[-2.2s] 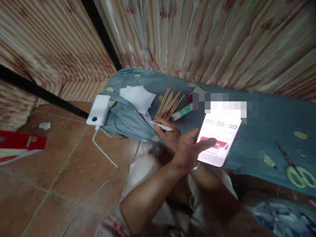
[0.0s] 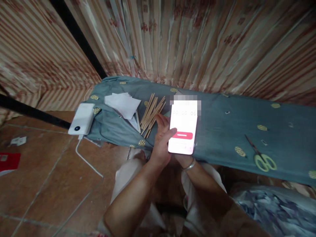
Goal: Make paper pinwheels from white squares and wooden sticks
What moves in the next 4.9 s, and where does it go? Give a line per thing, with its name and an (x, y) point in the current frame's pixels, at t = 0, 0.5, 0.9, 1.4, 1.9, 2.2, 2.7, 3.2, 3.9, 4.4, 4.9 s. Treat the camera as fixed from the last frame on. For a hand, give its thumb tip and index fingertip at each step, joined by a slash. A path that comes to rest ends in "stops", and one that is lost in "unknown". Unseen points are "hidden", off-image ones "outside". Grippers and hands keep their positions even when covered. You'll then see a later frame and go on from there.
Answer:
black smartphone: (188, 127) (188, 124) (195, 121) (211, 119) (226, 123) (236, 130) (305, 150) outside outside outside outside

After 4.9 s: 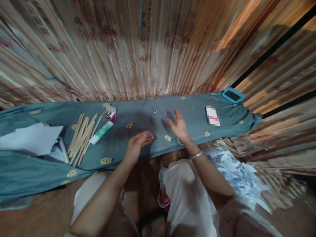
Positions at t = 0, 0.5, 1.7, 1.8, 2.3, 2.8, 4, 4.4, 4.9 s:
white paper square: hidden hidden hidden hidden hidden hidden (38, 136) (63, 139) (136, 132)
left hand: (148, 134)/(150, 134) (136, 138)/(136, 139) (119, 141)/(117, 142) (118, 140)/(117, 140) (104, 134)/(104, 132) (95, 134)/(96, 132) (46, 143)/(48, 143) (74, 132)/(77, 132) (136, 141)/(138, 141)
right hand: (168, 119)/(173, 109) (143, 132)/(144, 123) (140, 132)/(139, 124) (139, 131)/(138, 124) (136, 131)/(134, 123) (134, 130)/(134, 123) (134, 130)/(134, 123) (137, 128)/(137, 121) (147, 127)/(145, 125)

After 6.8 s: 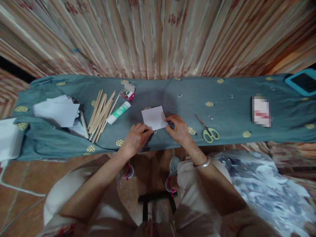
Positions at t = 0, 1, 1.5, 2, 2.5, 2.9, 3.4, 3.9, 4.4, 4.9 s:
white paper square: (154, 118) (154, 119) (153, 116) (154, 117) (154, 118) (154, 119) (155, 118) (162, 123) stops
left hand: (151, 134)/(154, 132) (141, 133)/(144, 132) (138, 125)/(145, 119) (139, 124)/(145, 120) (139, 125)/(145, 119) (140, 124)/(145, 119) (150, 131)/(151, 129) (159, 132)/(159, 128) (158, 130)/(159, 128) (163, 143)/(168, 132)
right hand: (168, 126)/(164, 122) (170, 125)/(165, 121) (150, 123)/(142, 121) (147, 125)/(142, 125) (149, 132)/(143, 133) (159, 130)/(153, 132) (160, 128)/(159, 120) (165, 131)/(164, 133) (170, 126)/(168, 128) (167, 123)/(166, 124)

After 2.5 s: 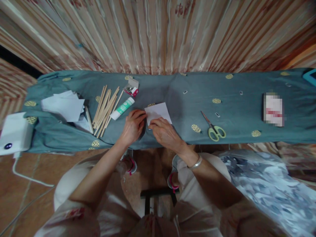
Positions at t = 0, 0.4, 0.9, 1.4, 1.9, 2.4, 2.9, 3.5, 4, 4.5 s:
white paper square: (158, 115) (157, 115) (159, 115) (166, 120) (168, 123) stops
left hand: (143, 121)/(148, 116) (143, 121)/(148, 116) (153, 128)/(154, 125) (163, 129)/(162, 125) (162, 127)/(163, 125) (166, 140)/(172, 129) (166, 141)/(172, 126) (167, 142)/(170, 128) (166, 142)/(170, 128) (163, 142)/(167, 129)
right hand: (153, 129)/(147, 129) (163, 127)/(157, 128) (164, 124)/(163, 116) (169, 128)/(167, 129) (174, 123)/(172, 124) (171, 120)/(170, 121) (172, 119)/(171, 121) (172, 119)/(171, 119) (171, 119)/(170, 119) (175, 125)/(177, 118)

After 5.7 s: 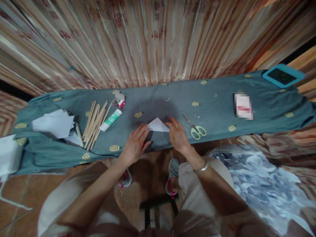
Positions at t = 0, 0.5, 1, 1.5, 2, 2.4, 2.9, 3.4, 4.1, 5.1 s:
white paper square: (157, 126) (159, 125) (164, 129) (159, 132) (155, 134) (152, 133) stops
left hand: (149, 141)/(150, 129) (148, 131)/(153, 120) (153, 132)/(159, 122) (146, 135)/(150, 136) (148, 141)/(151, 139) (148, 142)/(149, 140) (147, 144)/(151, 134) (153, 153)/(156, 138) stops
right hand: (171, 130)/(165, 125) (167, 129)/(165, 123) (168, 127)/(169, 123) (173, 130)/(165, 129) (165, 136)/(160, 134) (160, 134)/(158, 136) (158, 132)/(156, 131) (159, 132)/(158, 131) (160, 131)/(159, 130) (157, 133)/(158, 128)

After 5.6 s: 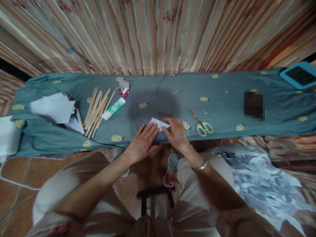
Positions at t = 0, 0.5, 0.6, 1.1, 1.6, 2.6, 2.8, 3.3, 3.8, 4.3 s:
white paper square: (157, 124) (157, 126) (157, 126) (156, 127) (155, 127) (153, 128) (151, 128) (147, 120) (145, 124) (145, 122)
left hand: (156, 145)/(160, 130) (148, 146)/(151, 132) (146, 146)/(150, 133) (141, 146)/(144, 138) (140, 144)/(144, 139) (142, 142)/(144, 139) (140, 135)/(141, 129) (139, 122)/(142, 126) (140, 124)/(138, 123) (139, 123)/(137, 123)
right hand: (163, 126)/(162, 121) (169, 125)/(164, 122) (170, 126)/(164, 122) (174, 126)/(165, 122) (162, 128)/(161, 124) (159, 127)/(158, 124) (158, 126)/(159, 125) (154, 126)/(155, 127) (155, 123)/(153, 115) (150, 118)/(153, 119)

